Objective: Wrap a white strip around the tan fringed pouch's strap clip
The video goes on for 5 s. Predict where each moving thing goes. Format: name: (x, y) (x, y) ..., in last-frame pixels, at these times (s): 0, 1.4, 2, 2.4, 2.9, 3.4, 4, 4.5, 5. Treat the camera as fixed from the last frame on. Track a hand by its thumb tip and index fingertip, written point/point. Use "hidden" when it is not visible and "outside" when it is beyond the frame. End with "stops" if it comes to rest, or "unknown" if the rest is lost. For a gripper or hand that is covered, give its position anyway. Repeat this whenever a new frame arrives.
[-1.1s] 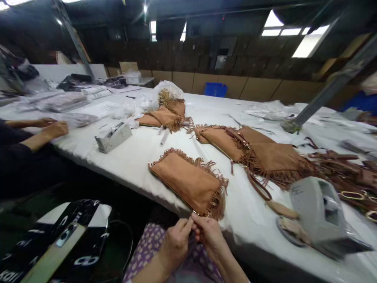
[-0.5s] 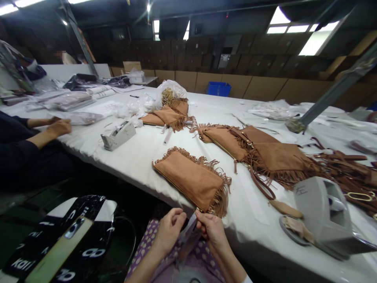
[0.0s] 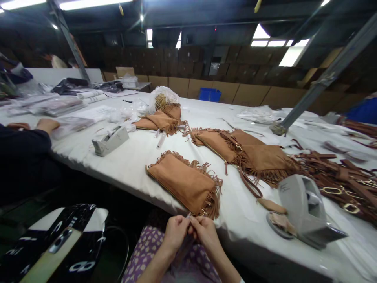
tan fringed pouch: (185, 182) (176, 183) (183, 182) (183, 181) (183, 181) (183, 183) stops
translucent white wrapping strip: (186, 242) (194, 239) (193, 234) (185, 237) (187, 238) (188, 237) (187, 242) (188, 239) (187, 243)
left hand: (192, 214)/(186, 229) (191, 223)/(188, 233) (188, 219)/(189, 228) (186, 220)/(187, 228) (187, 218)/(185, 231) (185, 220)/(189, 213) (188, 216)/(188, 221) (188, 220)/(187, 223) (188, 219)/(188, 223)
right hand: (189, 215)/(189, 231) (350, 261)/(341, 263) (206, 224)/(206, 233) (187, 216)/(191, 227) (187, 214)/(193, 228) (188, 213)/(193, 225) (194, 220)/(193, 220) (193, 223)/(194, 222) (189, 223)/(188, 221)

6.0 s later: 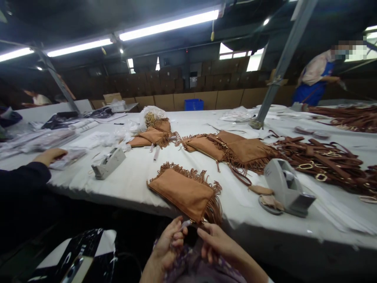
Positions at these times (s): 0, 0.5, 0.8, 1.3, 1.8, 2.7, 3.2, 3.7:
tan fringed pouch: (184, 193) (177, 191) (177, 200) (160, 174) (146, 135) stops
translucent white wrapping strip: (191, 244) (199, 247) (179, 228) (153, 203) (149, 152) stops
left hand: (180, 222)/(181, 217) (172, 227)/(174, 224) (184, 205)/(186, 205) (164, 162)/(164, 161) (173, 167)/(171, 167) unknown
right hand: (197, 224)/(194, 233) (203, 188)/(204, 184) (200, 196)/(201, 202) (224, 190)/(223, 186) (232, 184)/(230, 180) (217, 153)/(215, 148) (240, 154)/(241, 144) (247, 140)/(241, 139)

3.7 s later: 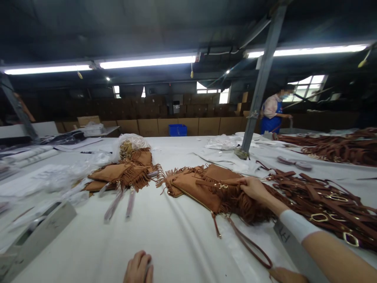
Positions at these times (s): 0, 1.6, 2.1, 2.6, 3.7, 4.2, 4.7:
tan fringed pouch: (244, 195) hidden hidden outside hidden hidden outside

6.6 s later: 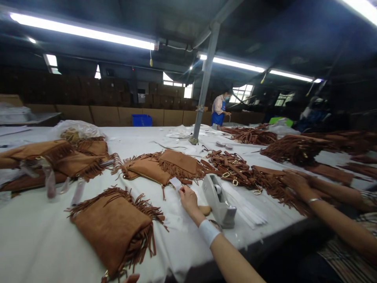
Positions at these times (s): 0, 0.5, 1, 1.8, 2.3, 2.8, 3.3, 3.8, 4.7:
tan fringed pouch: hidden (114, 226) (109, 225) (104, 228) (106, 229) (109, 231) (109, 229) (108, 229) (105, 231)
translucent white wrapping strip: (176, 184) (166, 197) outside outside (159, 269) (159, 253) (154, 256) (153, 253) (145, 267)
right hand: (182, 191)/(181, 191) (166, 198)/(165, 198) outside outside (154, 271)/(156, 278) (154, 248)/(156, 247) (150, 252)/(151, 258) (150, 252)/(151, 255) (144, 261)/(147, 271)

